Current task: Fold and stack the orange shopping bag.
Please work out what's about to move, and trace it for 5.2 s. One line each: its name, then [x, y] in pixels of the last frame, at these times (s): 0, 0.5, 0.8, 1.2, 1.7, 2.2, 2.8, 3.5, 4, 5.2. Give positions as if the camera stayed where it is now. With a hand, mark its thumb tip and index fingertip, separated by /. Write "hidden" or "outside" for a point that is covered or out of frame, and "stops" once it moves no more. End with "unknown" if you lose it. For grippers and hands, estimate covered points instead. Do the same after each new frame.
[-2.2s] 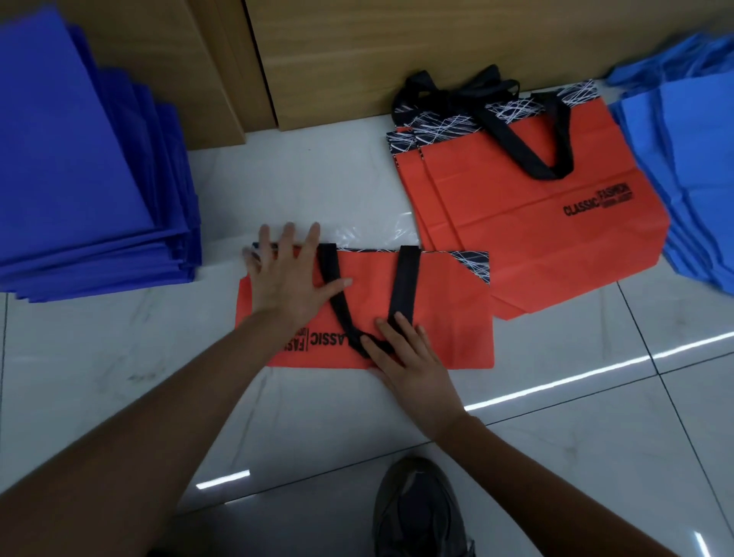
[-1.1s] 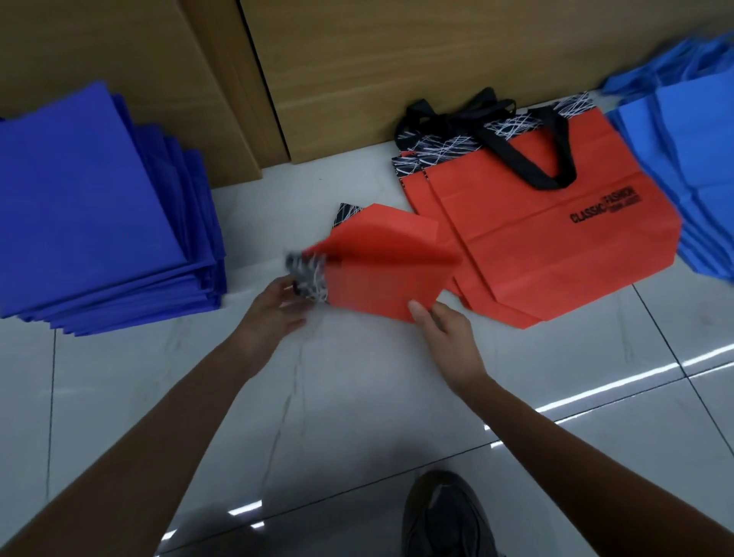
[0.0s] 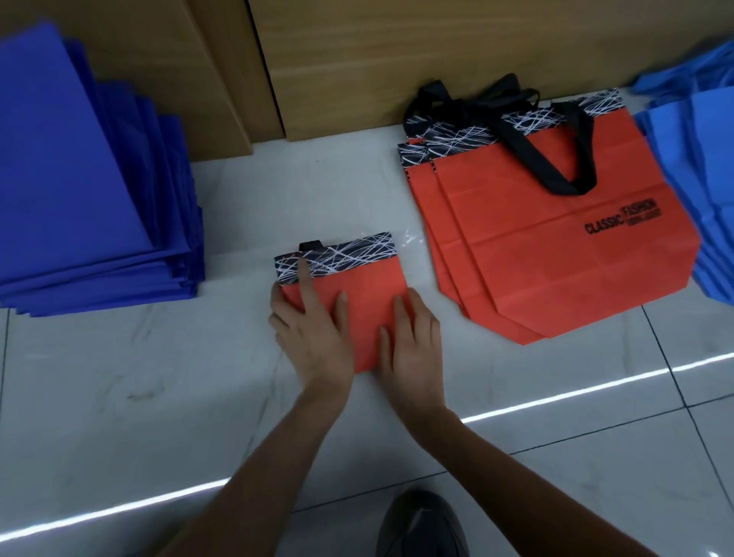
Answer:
orange shopping bag: [346, 301] [345, 307] [345, 308] [347, 307] [344, 302] [310, 284] [259, 206] stops
orange shopping bag: [562, 218] [562, 218] [562, 218] [562, 218] [562, 218] [562, 218] [562, 218] [562, 218] [550, 223] [441, 273]
left hand: [343, 294]/[303, 264] [341, 305]/[317, 272] [342, 310]/[318, 279] [334, 317]/[314, 281] [317, 325]/[306, 312] [272, 306]/[262, 303] [276, 289]/[256, 264] [349, 323]/[350, 294] [393, 348]/[389, 325] [353, 311]/[353, 315]
right hand: [389, 324]/[400, 301] [357, 287]/[349, 254] [358, 290]/[350, 257] [367, 327]/[365, 290] [366, 315]/[366, 281] [360, 278]/[358, 308] [294, 204]/[327, 214] [431, 286]/[427, 267] [525, 340]/[521, 331] [574, 329]/[594, 349]

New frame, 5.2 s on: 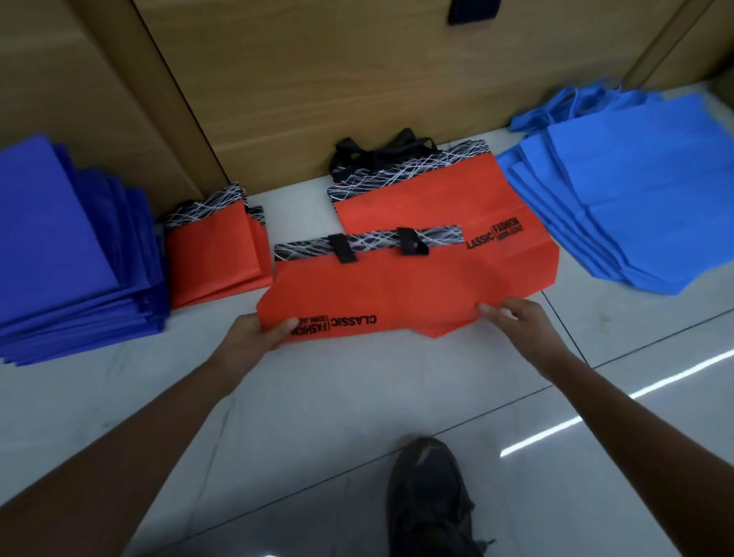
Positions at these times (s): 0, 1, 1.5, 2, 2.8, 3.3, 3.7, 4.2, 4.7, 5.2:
orange shopping bag: [376, 287] [382, 366] [376, 369] [382, 372] [385, 323] [394, 318] [391, 320] [389, 330] [384, 330] [381, 352]
left hand: [295, 322]/[297, 327] [290, 329]/[274, 330] [275, 341]/[274, 341] [283, 340]/[265, 349] [296, 317]/[269, 300] [383, 382]/[386, 315] [367, 369]/[361, 320] [363, 329]/[360, 299] [366, 318]/[360, 301] [364, 318]/[347, 308]
right hand: [480, 314]/[493, 326] [382, 316]/[398, 284] [364, 313]/[354, 301] [423, 238]/[405, 237] [411, 359]/[397, 340] [432, 335]/[412, 311] [413, 371]/[398, 327] [386, 326]/[390, 293] [443, 319]/[441, 293] [417, 341]/[385, 322]

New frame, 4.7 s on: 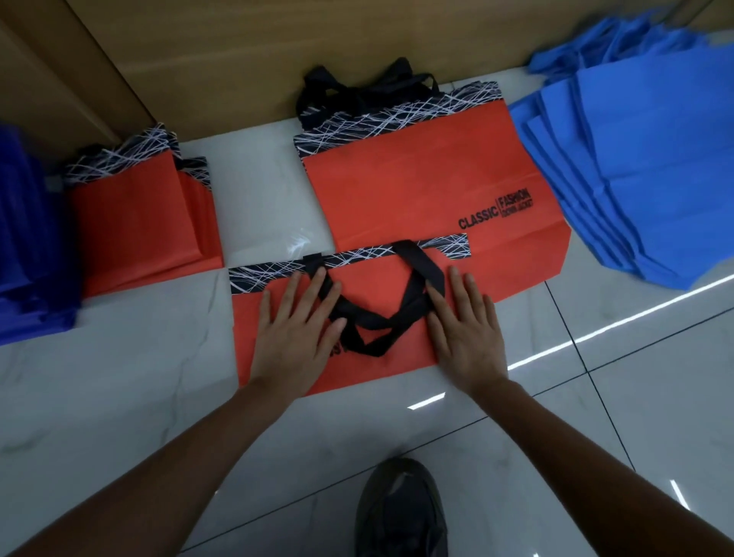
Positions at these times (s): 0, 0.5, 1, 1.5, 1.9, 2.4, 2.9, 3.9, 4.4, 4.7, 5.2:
orange shopping bag: [361, 317] [359, 348] [345, 309] [374, 215] [348, 261] [322, 326] [324, 333] [254, 297] [128, 212] [134, 212] [128, 205]
left hand: [340, 314]/[333, 288] [337, 311]/[317, 298] [312, 293]/[316, 296] [319, 266]/[314, 246] [307, 271]/[268, 260] [309, 316]/[295, 282] [309, 354]/[290, 315] [187, 323]/[190, 295] [149, 299]/[113, 240] [166, 295]/[146, 242] [233, 335]/[251, 292]
right hand: [432, 313]/[431, 280] [401, 345]/[364, 319] [391, 332]/[374, 296] [397, 253]/[403, 280] [371, 280]/[401, 282] [335, 325]/[324, 289] [346, 335]/[350, 293] [301, 308]/[305, 298] [173, 210]/[196, 205] [173, 214]/[206, 162] [398, 285]/[419, 252]

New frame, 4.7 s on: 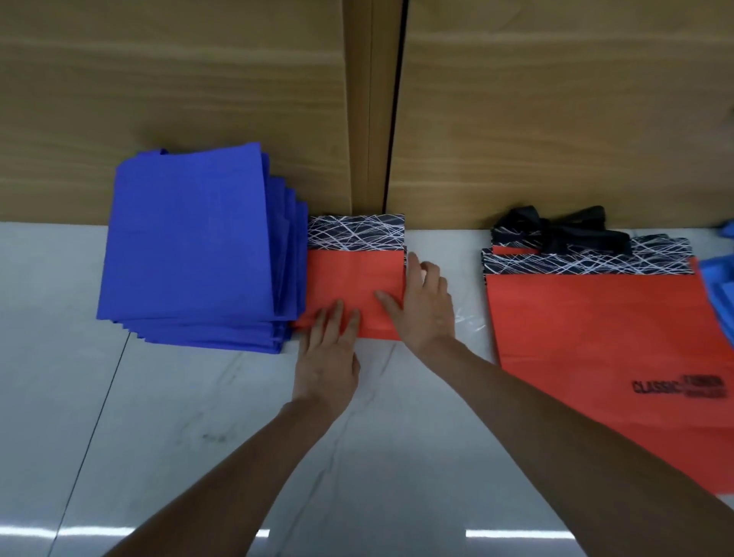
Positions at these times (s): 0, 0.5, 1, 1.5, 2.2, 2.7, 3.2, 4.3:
orange shopping bag: [614, 365] [614, 365] [601, 376] [573, 378] [565, 435] [553, 446] [539, 438] [558, 429]
left hand: [350, 349]/[351, 302] [411, 409]/[427, 373] [513, 462]/[511, 441] [486, 444]/[474, 418] [486, 374]/[447, 365] [503, 410]/[497, 371] [510, 424]/[484, 371] [492, 412]/[481, 368]
right hand: [380, 287]/[414, 253] [567, 413]/[590, 385] [575, 495]/[569, 440] [692, 499]/[683, 473] [703, 496]/[696, 529] [544, 454]/[548, 413] [648, 461]/[665, 445] [590, 507]/[561, 458]

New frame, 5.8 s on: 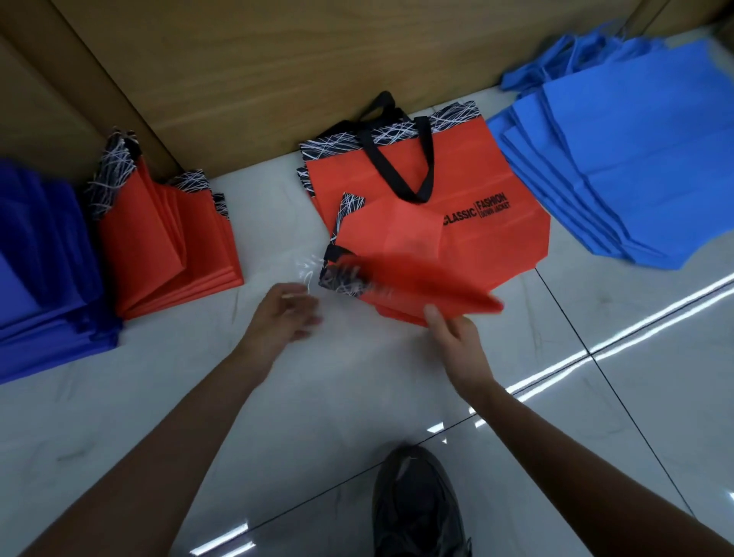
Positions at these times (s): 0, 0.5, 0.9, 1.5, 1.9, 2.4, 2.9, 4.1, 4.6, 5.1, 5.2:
orange shopping bag: [401, 264] [384, 269] [355, 308] [352, 308] [351, 304] [353, 293] [331, 286] [184, 241] [181, 242] [166, 235] [159, 230]
left hand: [311, 306]/[312, 289] [349, 277]/[321, 277] [303, 281]/[297, 252] [344, 304]/[327, 276] [342, 310]/[326, 279] [329, 310]/[321, 297] [291, 312]/[285, 291] [187, 304]/[172, 278] [195, 297]/[171, 258] [191, 268]/[173, 256] [210, 266]/[195, 244]
right hand: [420, 309]/[415, 308] [418, 275]/[433, 287] [374, 306]/[371, 276] [360, 278]/[350, 249] [362, 308]/[356, 279] [359, 297]/[354, 268] [371, 264]/[369, 294] [207, 222]/[233, 206] [213, 262]/[210, 222] [212, 239]/[226, 215] [265, 245]/[268, 227]

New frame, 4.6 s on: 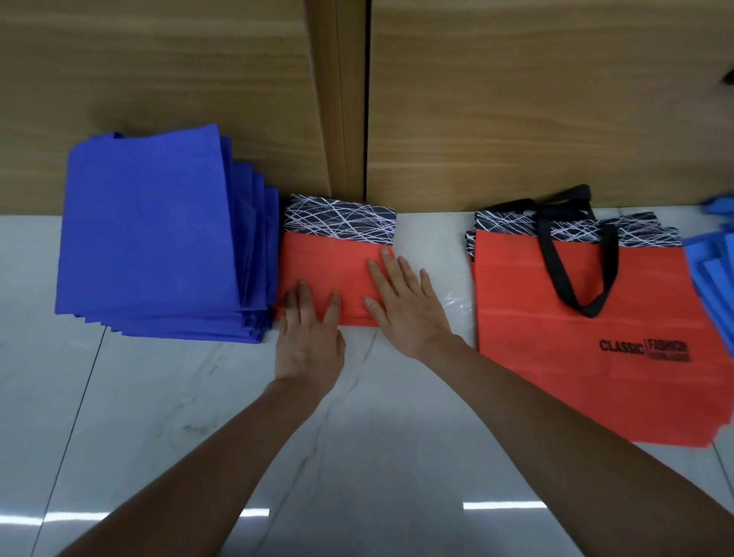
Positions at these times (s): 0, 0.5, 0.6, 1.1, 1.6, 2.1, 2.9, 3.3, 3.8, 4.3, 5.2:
orange shopping bag: [335, 262] [333, 256] [334, 253] [318, 253] stops
orange shopping bag: [594, 326] [594, 326] [594, 326] [585, 331] [587, 352] [590, 381] [552, 375] [536, 401] [553, 416] [535, 422] [535, 411]
left hand: [342, 325]/[334, 281] [356, 303]/[343, 284] [379, 310]/[371, 284] [499, 433]/[500, 392] [492, 396]/[489, 391] [473, 396]/[492, 397] [452, 409]/[482, 397] [455, 501]/[475, 396] [452, 494]/[473, 402] [522, 344]/[531, 306] [462, 454]/[449, 416]
right hand: [367, 297]/[374, 257] [392, 287]/[400, 261] [438, 310]/[437, 287] [568, 462]/[562, 398] [628, 476]/[622, 444] outside [727, 366]/[688, 355] [555, 369]/[570, 386] [626, 244]/[606, 232] [594, 300]/[587, 270] [658, 508]/[675, 501]

